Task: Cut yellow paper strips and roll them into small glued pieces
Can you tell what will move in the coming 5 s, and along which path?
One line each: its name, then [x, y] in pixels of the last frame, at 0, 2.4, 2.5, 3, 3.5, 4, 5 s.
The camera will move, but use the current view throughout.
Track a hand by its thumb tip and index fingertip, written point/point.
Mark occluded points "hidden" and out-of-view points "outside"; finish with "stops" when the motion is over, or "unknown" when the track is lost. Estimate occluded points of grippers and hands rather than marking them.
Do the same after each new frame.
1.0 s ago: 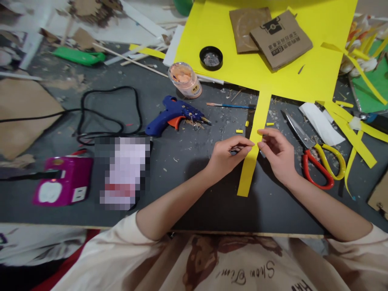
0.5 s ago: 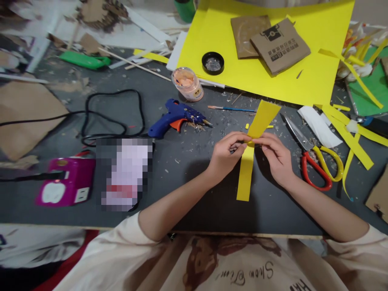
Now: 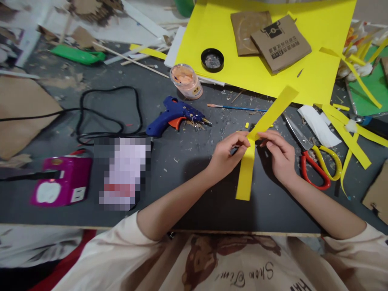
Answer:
yellow paper strip: [256, 133] [252, 134] [257, 136] [259, 137] [259, 137] [259, 136] [276, 143]
scissors with red and yellow handles: [310, 150] [304, 165] [303, 165] [298, 163] [299, 164] [300, 164] [322, 150]
thin black pen: [235, 150] [237, 157] [240, 158] stops
left hand: [245, 147]/[247, 147] [249, 153]/[256, 139] [249, 156]/[261, 142] [250, 157]/[264, 142] [251, 156]/[264, 144] [252, 156]/[265, 142] [257, 162]/[260, 161]
right hand: [267, 142]/[257, 136] [298, 178]/[298, 159] [296, 178]/[296, 160] [289, 173]/[290, 157] [290, 173]/[288, 158] [292, 174]/[290, 161] [323, 160]/[324, 145]

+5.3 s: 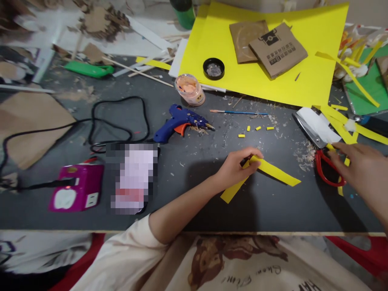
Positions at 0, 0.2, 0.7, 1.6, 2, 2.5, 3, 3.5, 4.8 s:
yellow paper strip: [275, 172] [270, 172] [247, 170] [255, 172] [253, 175] [253, 172] stops
thin black pen: [245, 161] [244, 159] [239, 152] stops
left hand: [260, 162]/[262, 161] [260, 157]/[261, 148] [256, 150]/[252, 147] [256, 150]/[255, 151] [259, 151]/[254, 154] [258, 153]/[254, 158] [259, 150]/[258, 148] stops
right hand: [333, 154]/[335, 146] [304, 156]/[300, 157] [251, 154]/[257, 153] [259, 151]/[261, 152] [259, 152]/[262, 153] [263, 147]/[259, 145] [258, 148]/[257, 150] [258, 149]/[257, 150] [258, 150]/[258, 153]

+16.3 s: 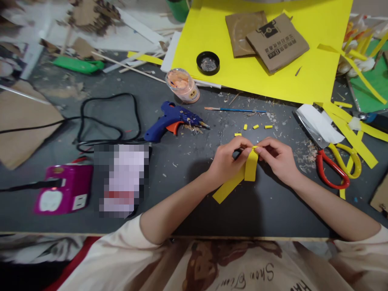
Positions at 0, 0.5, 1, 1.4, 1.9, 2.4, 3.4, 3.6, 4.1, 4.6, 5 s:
yellow paper strip: [251, 165] [251, 163] [261, 161] [273, 166] [271, 147] [278, 150] [276, 154] [277, 152] [275, 154] stops
thin black pen: [238, 153] [237, 152] [239, 155] [242, 159] [240, 156] [246, 158] [246, 159] [246, 159] [245, 160] [243, 159] [248, 159]
left hand: [250, 149]/[251, 151] [250, 148]/[252, 149] [251, 152]/[252, 152] [260, 164]/[264, 151] [255, 154]/[253, 145] [257, 156]/[257, 147] [254, 159]/[257, 152] [256, 159]/[258, 150] [257, 160]/[258, 151] [259, 158]/[260, 149] [256, 159]/[257, 151]
right hand: [255, 148]/[254, 152] [254, 149]/[253, 149] [257, 147]/[257, 151] [260, 153]/[260, 155] [257, 155]/[257, 152] [248, 155]/[265, 156] [248, 159]/[263, 161] [252, 153]/[262, 160] [251, 156]/[263, 160] [257, 149]/[252, 159] [252, 155]/[262, 161]

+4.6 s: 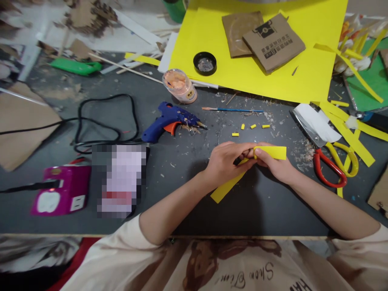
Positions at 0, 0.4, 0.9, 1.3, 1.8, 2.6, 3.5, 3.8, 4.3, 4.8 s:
yellow paper strip: [270, 153] [269, 154] [267, 154] [265, 155] [265, 153] [262, 152] [260, 152] [259, 151] [257, 151] [254, 151]
right hand: [254, 148]/[250, 158] [249, 155]/[260, 160] [249, 157]/[260, 164] [248, 157]/[259, 163] [246, 158]/[263, 163] [246, 156]/[261, 162] [246, 157]/[260, 161] [251, 152]/[252, 160] [247, 155]/[260, 162] [251, 154]/[257, 164]

